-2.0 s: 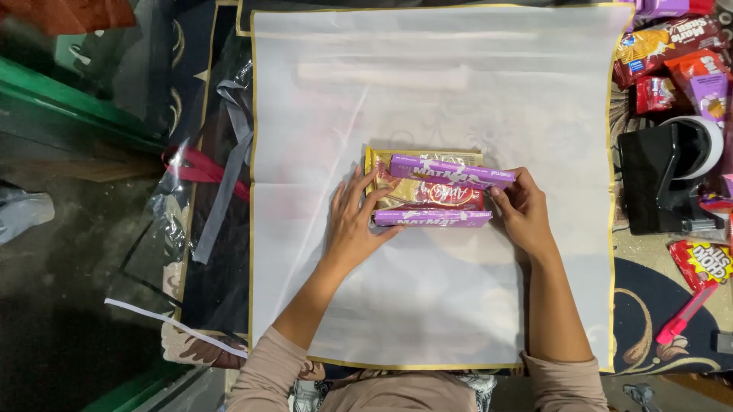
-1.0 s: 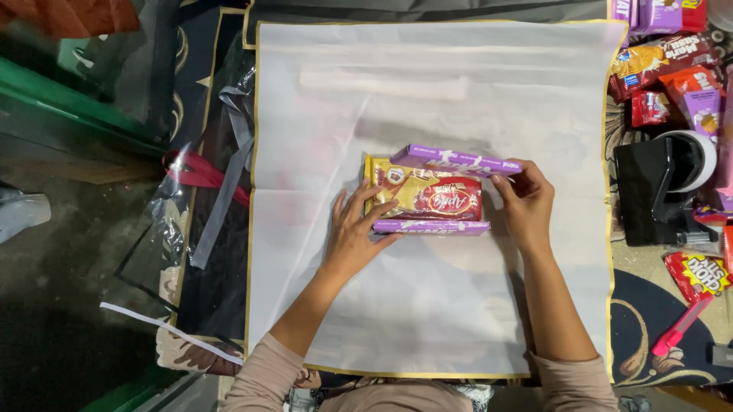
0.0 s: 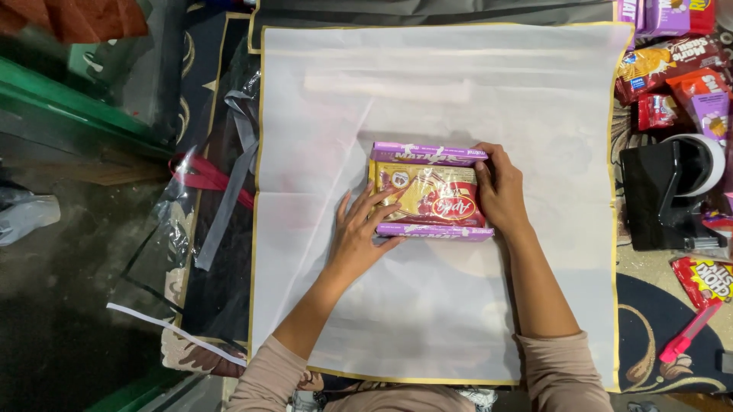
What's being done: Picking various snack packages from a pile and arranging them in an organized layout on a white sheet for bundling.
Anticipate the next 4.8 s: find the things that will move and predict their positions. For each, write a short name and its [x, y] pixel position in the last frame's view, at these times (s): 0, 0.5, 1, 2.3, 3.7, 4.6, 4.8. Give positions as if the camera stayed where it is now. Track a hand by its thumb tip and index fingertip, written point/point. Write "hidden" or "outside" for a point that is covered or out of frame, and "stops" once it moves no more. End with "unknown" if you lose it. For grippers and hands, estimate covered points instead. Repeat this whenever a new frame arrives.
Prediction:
left hand: [404, 239]/[400, 208] [404, 238]/[400, 210] [404, 238]/[400, 210] [405, 238]/[400, 209] [411, 239]/[417, 203] [413, 227]/[402, 192] [385, 184]/[371, 158]

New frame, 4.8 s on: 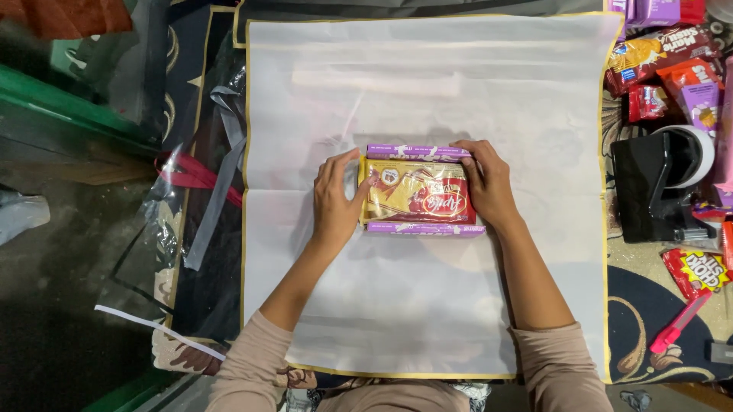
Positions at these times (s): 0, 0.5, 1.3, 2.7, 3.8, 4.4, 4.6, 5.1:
left hand: [375, 181]/[360, 154] [377, 172]/[367, 155] [391, 186]/[369, 159] [390, 184]/[360, 138] [376, 157]/[382, 150] [377, 157]/[382, 149] [379, 158]/[381, 150] [393, 169]/[382, 152]
right hand: [466, 155]/[455, 144] [463, 160]/[484, 152] [459, 163]/[479, 160] [426, 253]/[422, 202] [416, 230]/[420, 221] stops

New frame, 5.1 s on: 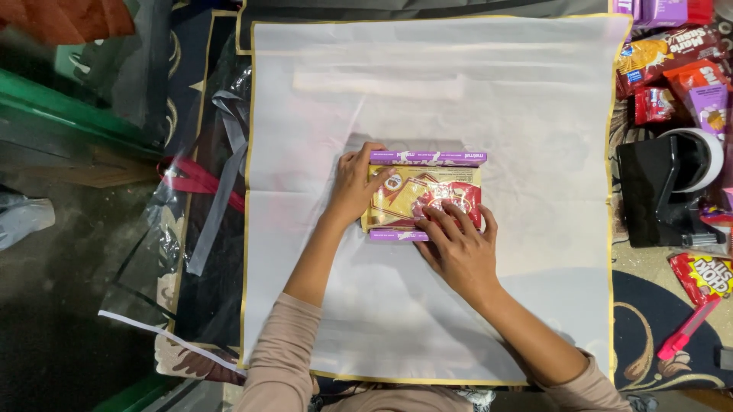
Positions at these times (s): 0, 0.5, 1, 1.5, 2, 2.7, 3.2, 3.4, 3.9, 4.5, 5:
strip of clear tape: hidden hidden hidden hidden hidden [682, 256] [651, 272] [571, 237] [405, 153] [404, 158] [408, 146]
left hand: [394, 172]/[384, 155] [393, 170]/[384, 154] [392, 170]/[382, 154] [394, 171]/[383, 153] [392, 171]/[383, 157] [392, 172]/[383, 156] [392, 170]/[383, 156] [393, 170]/[385, 154] [395, 172]/[391, 141] [394, 170]/[401, 144] [394, 170]/[396, 135]
right hand: [417, 236]/[421, 223] [415, 249]/[420, 217] [696, 206]/[701, 195] [699, 188]/[698, 200] [719, 255]/[707, 261] [668, 256]/[662, 258] [645, 269]/[637, 271] [562, 238]/[559, 220] [411, 169]/[474, 106] [408, 166]/[449, 118] [415, 152]/[444, 110]

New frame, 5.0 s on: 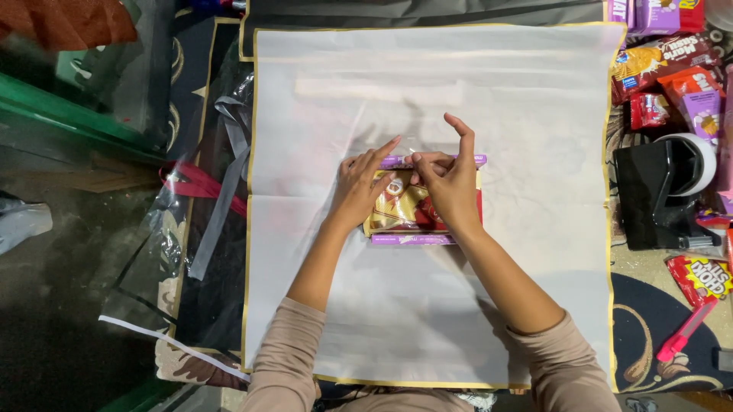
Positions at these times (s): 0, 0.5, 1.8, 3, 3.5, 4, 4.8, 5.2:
strip of clear tape: [410, 152] [408, 165] stops
left hand: [395, 175]/[398, 141] [394, 174]/[408, 153] stops
right hand: [417, 158]/[446, 117] [410, 177]/[435, 136] [413, 205]/[428, 156] [406, 182]/[404, 181] stops

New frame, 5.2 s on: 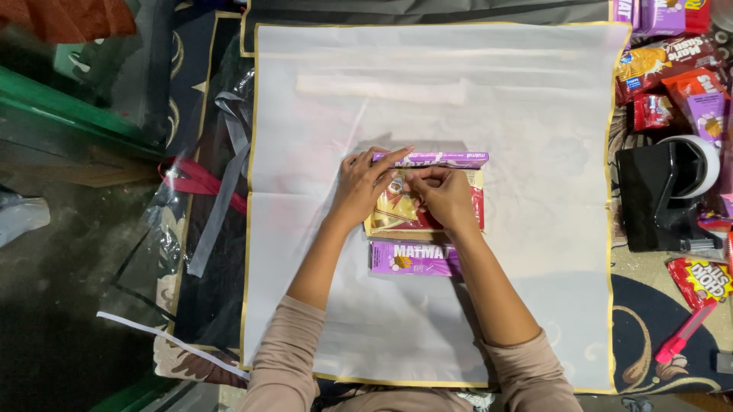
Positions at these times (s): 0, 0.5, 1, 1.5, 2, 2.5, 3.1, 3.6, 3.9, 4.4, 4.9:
left hand: [395, 170]/[411, 150] [396, 171]/[410, 151] [396, 172]/[410, 150] [397, 174]/[400, 146] [396, 174]/[400, 149] [397, 174]/[390, 149] [398, 174]/[388, 153] [400, 182]/[388, 150] [397, 177]/[388, 142] [516, 193]/[523, 177] [684, 230]/[672, 223]
right hand: [408, 178]/[407, 178] [411, 175]/[410, 173] [407, 173]/[409, 178] [414, 181]/[412, 176] [417, 185]/[412, 171] [409, 161]/[412, 154] [418, 163]/[426, 129] [479, 174]/[489, 150] [694, 193]/[719, 192] [711, 213]/[709, 228] [697, 221]/[696, 230]

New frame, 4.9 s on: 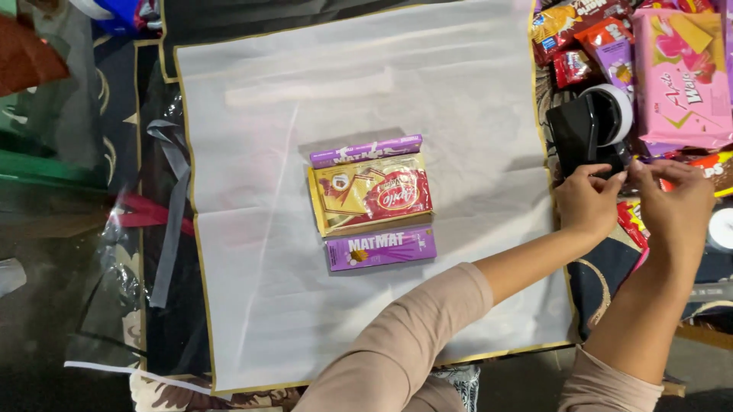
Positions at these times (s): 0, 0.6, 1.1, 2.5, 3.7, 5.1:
strip of clear tape: hidden [611, 199] [624, 193] [402, 157] [395, 154] [391, 147]
left hand: [623, 174]/[613, 170] [605, 183]/[602, 178] [625, 193]/[632, 183] [357, 171]/[362, 140] [355, 164]/[358, 145] [379, 151]/[389, 126]
right hand: [635, 163]/[637, 172] [624, 204]/[619, 206] [625, 203]/[620, 210] [400, 165]/[399, 160] [395, 160]/[396, 160] [393, 157]/[394, 155]

